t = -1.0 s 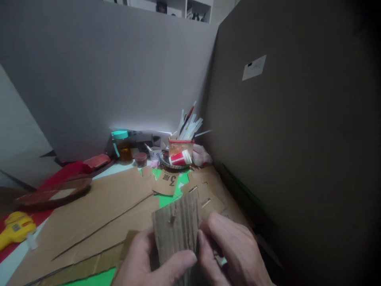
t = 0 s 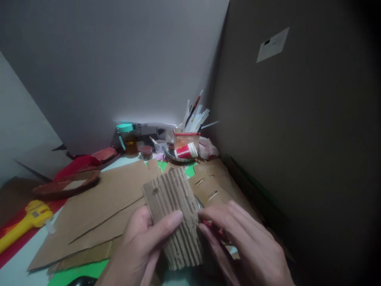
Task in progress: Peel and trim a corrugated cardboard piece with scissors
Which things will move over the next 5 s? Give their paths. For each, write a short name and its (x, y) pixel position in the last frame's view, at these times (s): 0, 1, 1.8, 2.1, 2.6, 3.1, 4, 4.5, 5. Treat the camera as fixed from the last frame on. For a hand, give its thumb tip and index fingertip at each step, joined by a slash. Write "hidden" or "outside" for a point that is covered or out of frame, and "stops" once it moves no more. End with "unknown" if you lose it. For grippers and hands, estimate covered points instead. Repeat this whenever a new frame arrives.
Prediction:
corrugated cardboard piece: (174, 220) (182, 223) (178, 219) (180, 223) (187, 232) (185, 230) (180, 222) (179, 219) (179, 228)
left hand: (180, 207)/(174, 189) (193, 222)/(194, 209) (187, 213)/(191, 203) (191, 220)/(193, 212) (193, 223)/(190, 194) (183, 212)/(174, 185) (193, 221)/(191, 214) (180, 206)/(181, 188) (187, 216)/(187, 202)
right hand: (208, 230)/(201, 221) (214, 234)/(215, 243) (210, 224)/(206, 218) (216, 226)/(204, 222) (216, 217)/(222, 237) (226, 212)/(227, 219) (205, 228)/(204, 240) (224, 224)/(219, 228) (210, 225)/(204, 216)

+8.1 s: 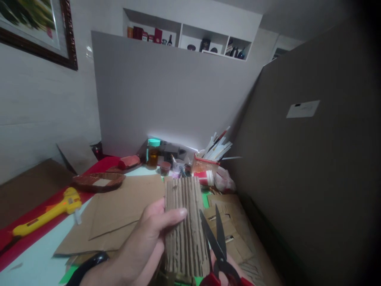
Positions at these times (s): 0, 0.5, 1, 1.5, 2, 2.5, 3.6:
corrugated cardboard piece: hidden (189, 232) (199, 245) (195, 259) (206, 283) outside (191, 245)
red-handled scissors: hidden hidden (239, 236) (218, 256) hidden hidden outside

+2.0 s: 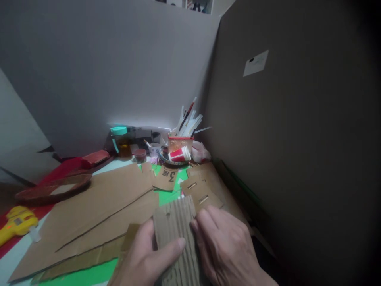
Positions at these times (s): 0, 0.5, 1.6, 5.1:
corrugated cardboard piece: (179, 245) (182, 246) (162, 219) (157, 206)
left hand: (180, 231)/(178, 213) (184, 232)/(187, 214) (160, 194)/(168, 189) (154, 185)/(166, 188)
right hand: (197, 223)/(202, 241) (203, 214)/(215, 236) (194, 237)/(198, 236) unknown

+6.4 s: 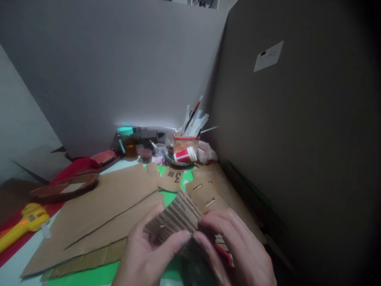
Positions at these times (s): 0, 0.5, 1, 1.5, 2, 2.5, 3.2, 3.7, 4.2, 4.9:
corrugated cardboard piece: (180, 226) (181, 226) (180, 226) (178, 226) (183, 232) (186, 229) (177, 220) (174, 223) (173, 241) (175, 246)
left hand: (188, 226)/(184, 227) (196, 231)/(190, 226) (192, 229)/(189, 227) (191, 230)/(185, 230) (196, 238)/(190, 249) (194, 237)/(194, 234) (183, 216)/(185, 200) (194, 231)/(189, 204) (192, 238)/(193, 230) (193, 240)/(197, 238)
right hand: (201, 235)/(201, 231) (205, 232)/(205, 246) (206, 236)/(203, 245) (205, 233)/(200, 232) (208, 237)/(206, 241) (211, 241)/(207, 253) (208, 238)/(203, 230) (204, 240)/(202, 244) (206, 246)/(201, 247) (211, 247)/(212, 264)

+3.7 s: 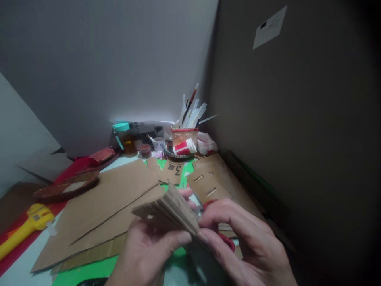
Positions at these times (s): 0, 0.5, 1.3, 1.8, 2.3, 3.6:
corrugated cardboard piece: (173, 215) (170, 233) (173, 238) (169, 209) (174, 211) (176, 225)
left hand: (192, 222)/(187, 196) (190, 229)/(191, 221) (191, 231)/(195, 229) (186, 211)/(175, 189) (184, 207)/(179, 180) (180, 207)/(182, 196)
right hand: (204, 229)/(202, 234) (206, 236)/(200, 237) (212, 236)/(212, 254) unknown

